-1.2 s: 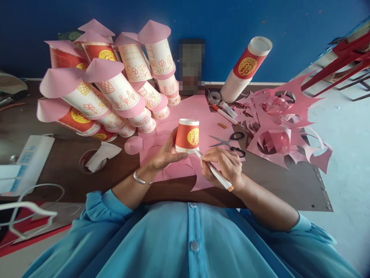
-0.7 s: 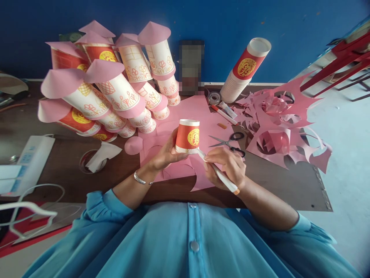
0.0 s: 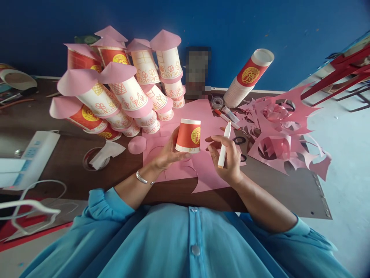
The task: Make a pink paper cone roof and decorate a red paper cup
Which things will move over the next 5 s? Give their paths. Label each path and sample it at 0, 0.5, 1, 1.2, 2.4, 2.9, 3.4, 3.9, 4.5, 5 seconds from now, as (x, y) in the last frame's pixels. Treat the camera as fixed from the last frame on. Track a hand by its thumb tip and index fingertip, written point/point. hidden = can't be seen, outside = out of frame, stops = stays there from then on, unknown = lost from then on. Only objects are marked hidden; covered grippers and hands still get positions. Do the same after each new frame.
white marker with orange end: (224, 145) (214, 146) (225, 155) (219, 170) (214, 168) (213, 168) (212, 167) (215, 165) (214, 169) (212, 169)
right hand: (209, 147)/(209, 139) (198, 152)/(200, 138) (217, 159)/(210, 140) (208, 163)/(207, 157) (202, 159)/(201, 162) (201, 159)/(201, 162) (201, 159)/(200, 162) (204, 155)/(203, 158) (203, 159)/(202, 163) (202, 159)/(200, 164)

